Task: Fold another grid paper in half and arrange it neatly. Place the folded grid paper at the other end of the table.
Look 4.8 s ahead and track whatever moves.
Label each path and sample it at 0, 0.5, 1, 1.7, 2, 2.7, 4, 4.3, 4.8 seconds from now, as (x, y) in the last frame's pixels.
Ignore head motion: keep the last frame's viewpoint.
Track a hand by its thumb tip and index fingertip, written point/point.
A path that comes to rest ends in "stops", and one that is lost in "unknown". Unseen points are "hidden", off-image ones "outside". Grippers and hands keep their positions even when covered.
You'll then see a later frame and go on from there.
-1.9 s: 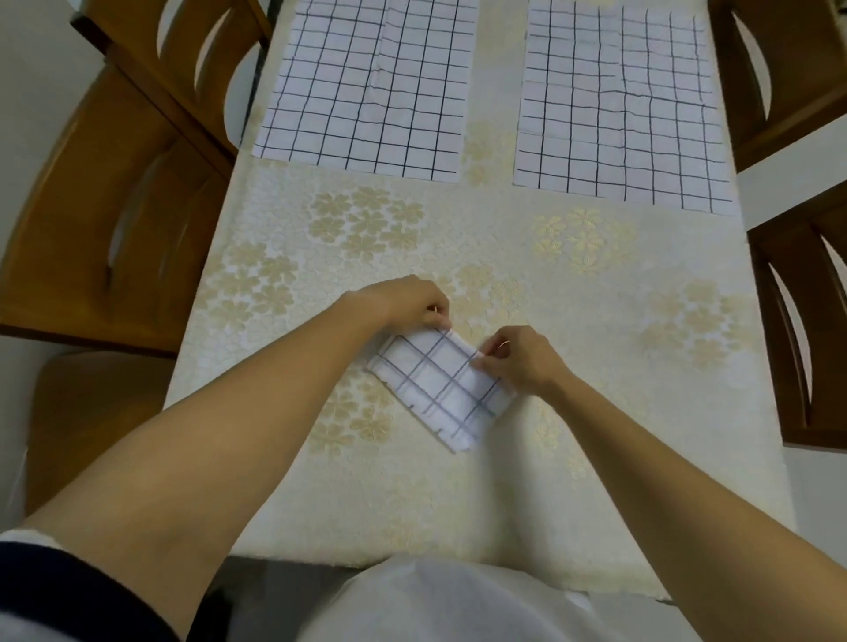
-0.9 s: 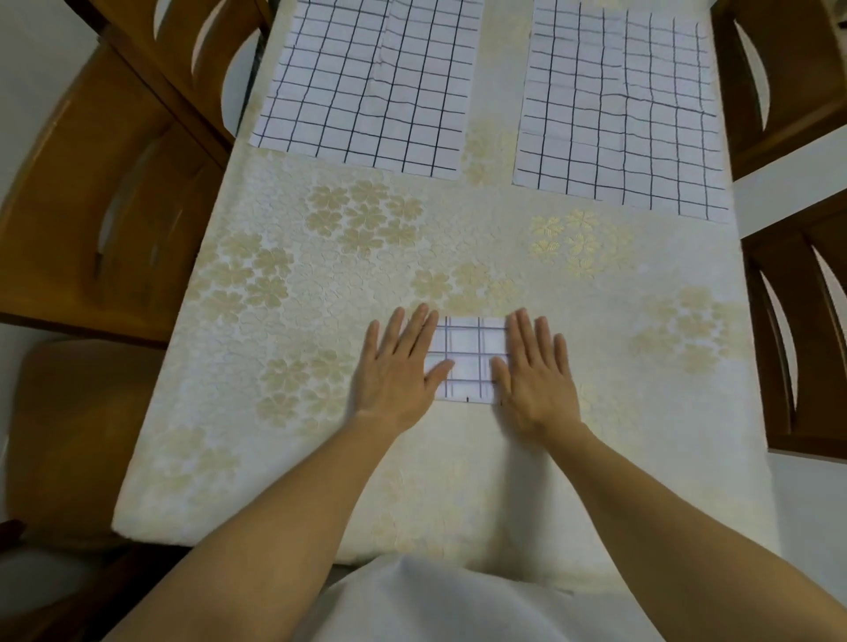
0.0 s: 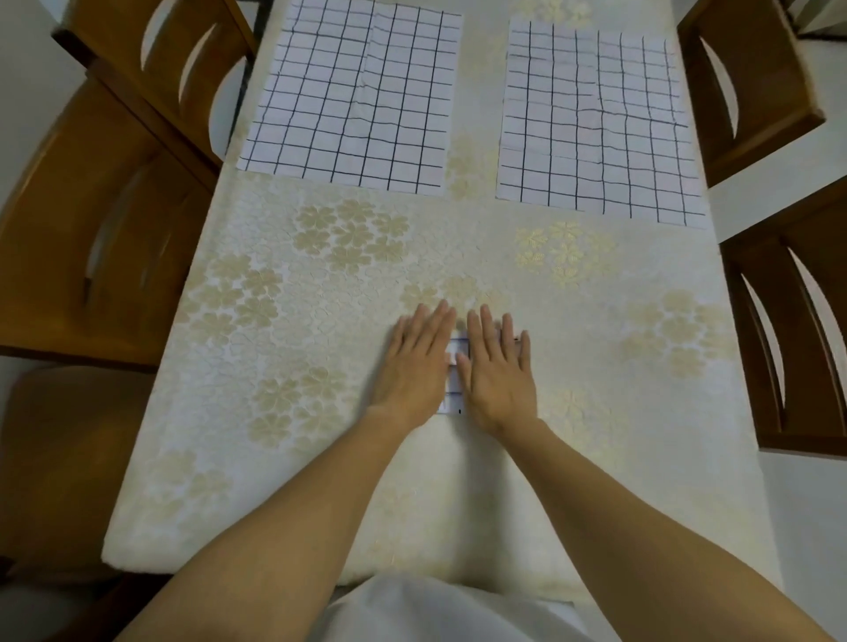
small folded white grid paper: (455, 372) (458, 372) (461, 369) (545, 397) (621, 432) outside outside outside outside
left hand: (441, 352)/(437, 306) (441, 356)/(427, 320) (434, 346)/(427, 340) (493, 338)/(469, 360) (564, 367)/(533, 388) outside outside outside outside
right hand: (463, 352)/(478, 313) (483, 351)/(497, 327) (493, 344)/(500, 343) (626, 366)/(614, 381) (724, 408)/(701, 396) outside outside outside outside

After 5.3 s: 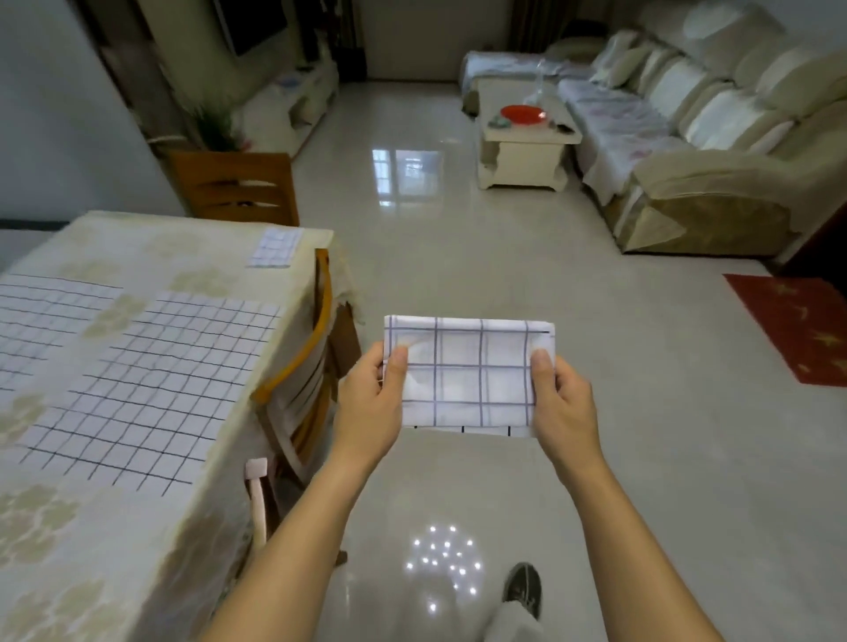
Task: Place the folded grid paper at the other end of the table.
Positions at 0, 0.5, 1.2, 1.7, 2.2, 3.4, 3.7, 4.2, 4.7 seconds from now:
small folded white grid paper: (468, 375) (466, 249) (409, 160) (339, 156) (307, 204) (283, 247) (283, 248) (253, 235) (234, 239)
left hand: (402, 347)/(399, 379) (430, 235)/(437, 232) (379, 154)/(380, 148) (314, 154)/(322, 158) (278, 210)/(286, 217) (268, 265)/(268, 274) (268, 266)/(268, 274) (239, 250)/(239, 256) (227, 258)/(218, 265)
right hand: (537, 347)/(532, 390) (493, 227)/(492, 247) (426, 145)/(427, 154) (345, 150)/(343, 157) (315, 196)/(312, 201) (285, 235)/(291, 230) (285, 234)/(290, 232) (258, 223)/(263, 226) (245, 227)/(241, 224)

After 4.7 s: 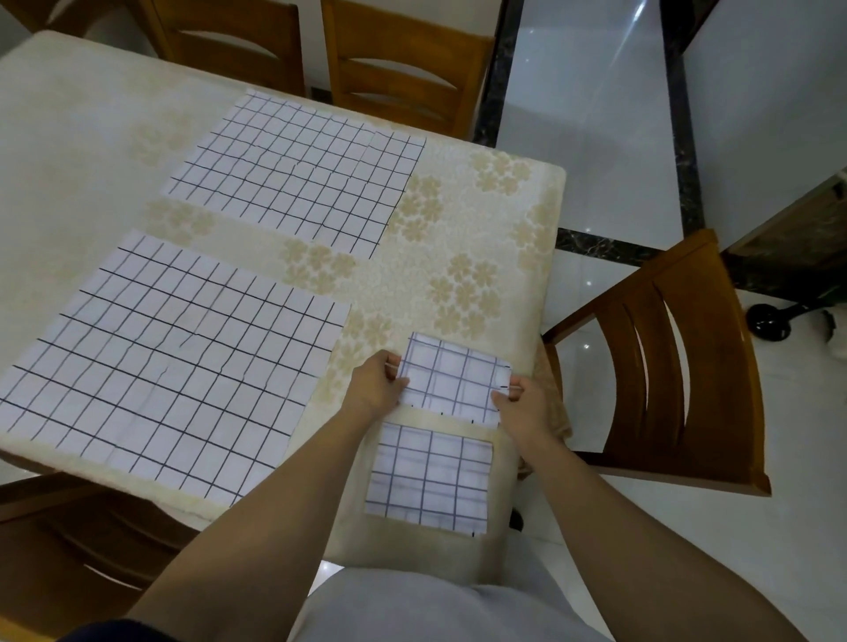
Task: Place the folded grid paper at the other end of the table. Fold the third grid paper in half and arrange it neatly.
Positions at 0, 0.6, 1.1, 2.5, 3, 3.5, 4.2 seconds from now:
left hand: (404, 377)/(396, 364) (414, 389)/(400, 391) (426, 359)/(424, 337) (351, 391)/(348, 366) outside outside outside
right hand: (495, 392)/(503, 385) (501, 359)/(504, 345) (460, 354)/(459, 315) (446, 407)/(444, 400) (183, 631)/(171, 626) outside outside

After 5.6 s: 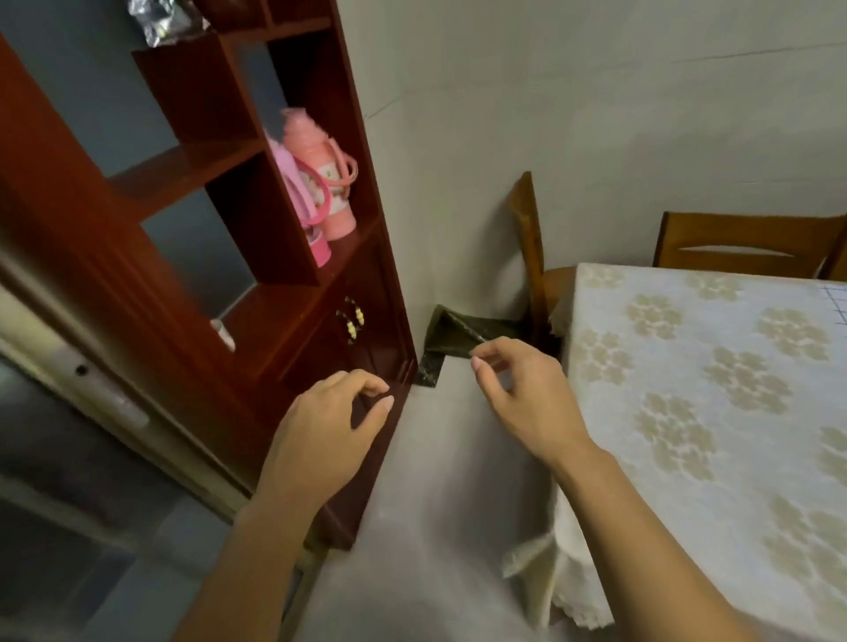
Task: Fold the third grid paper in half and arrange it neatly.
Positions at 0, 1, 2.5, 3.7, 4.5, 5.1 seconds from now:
white grid paper sheet: (838, 304) (838, 304) (838, 304) outside (771, 333) (685, 348)
left hand: (385, 399)/(384, 391) (510, 225)/(513, 225) (786, 299)/(820, 297) (831, 319)/(837, 324) (681, 334)/(692, 334) (627, 378)/(630, 388)
right hand: (476, 362)/(471, 355) (559, 219)/(560, 221) (767, 337)/(788, 343) outside (703, 331)/(722, 344) (668, 355)/(651, 403)

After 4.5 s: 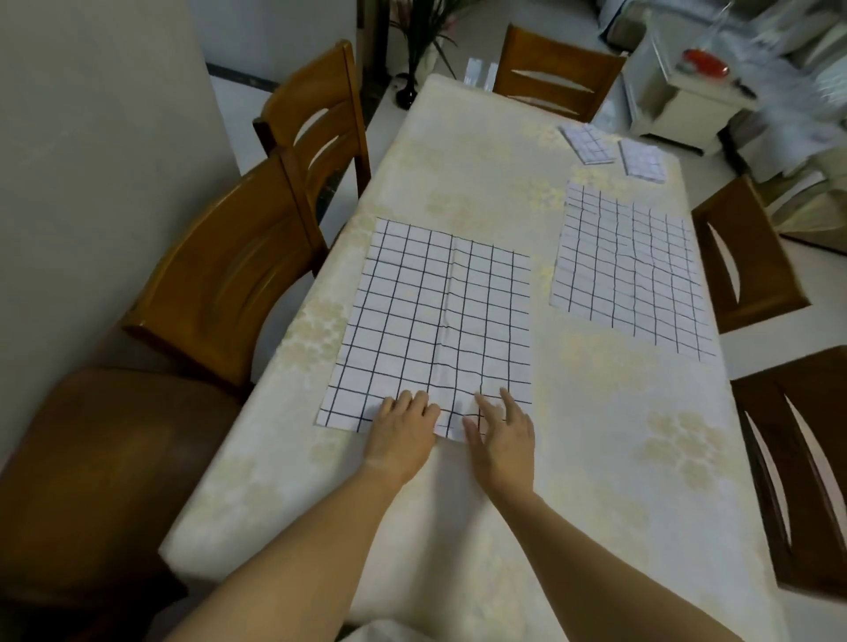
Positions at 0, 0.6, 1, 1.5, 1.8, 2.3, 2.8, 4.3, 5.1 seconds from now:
white grid paper sheet: (434, 326) (484, 447) (497, 445) (515, 437) (544, 429) (555, 421) (557, 424) stops
left hand: (432, 429)/(429, 413) (588, 585)/(583, 576) (548, 502)/(552, 450) (586, 468)/(598, 426) (579, 410)/(582, 373) (577, 399)/(575, 362) (568, 423)/(557, 382) (540, 429)/(542, 391) (581, 384)/(577, 355)
right hand: (469, 416)/(477, 397) (624, 538)/(589, 543) (636, 535)/(635, 558) (670, 497)/(655, 512) (691, 424)/(684, 442) (583, 400)/(591, 372) (572, 428)/(591, 398) (548, 443)/(562, 412) (589, 401)/(603, 376)

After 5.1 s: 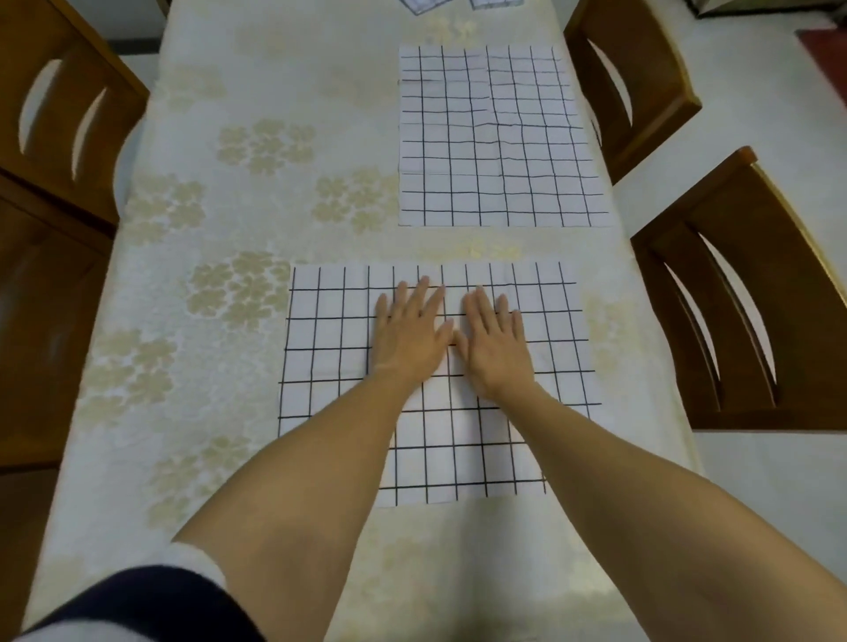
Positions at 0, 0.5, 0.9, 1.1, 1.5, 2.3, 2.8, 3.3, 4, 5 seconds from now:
white grid paper sheet: (438, 376) (438, 376) (434, 376) (436, 375) (422, 382) (363, 386) (362, 381) (351, 384) stops
left hand: (445, 317)/(436, 282) (439, 330)/(424, 286) (437, 328)/(421, 285) (433, 325)/(420, 285) (431, 323)/(421, 283) (280, 338)/(281, 311) (271, 340)/(270, 307) (248, 333)/(261, 315) (277, 336)/(269, 313) (424, 392)/(411, 345)
right hand: (460, 332)/(473, 295) (558, 342)/(602, 334) (564, 338)/(576, 353) (550, 330)/(572, 313) (475, 313)/(504, 324) (312, 355)/(336, 312) (302, 363)/(319, 334) (298, 370)/(310, 328) (294, 373)/(306, 328) (410, 349)/(412, 314)

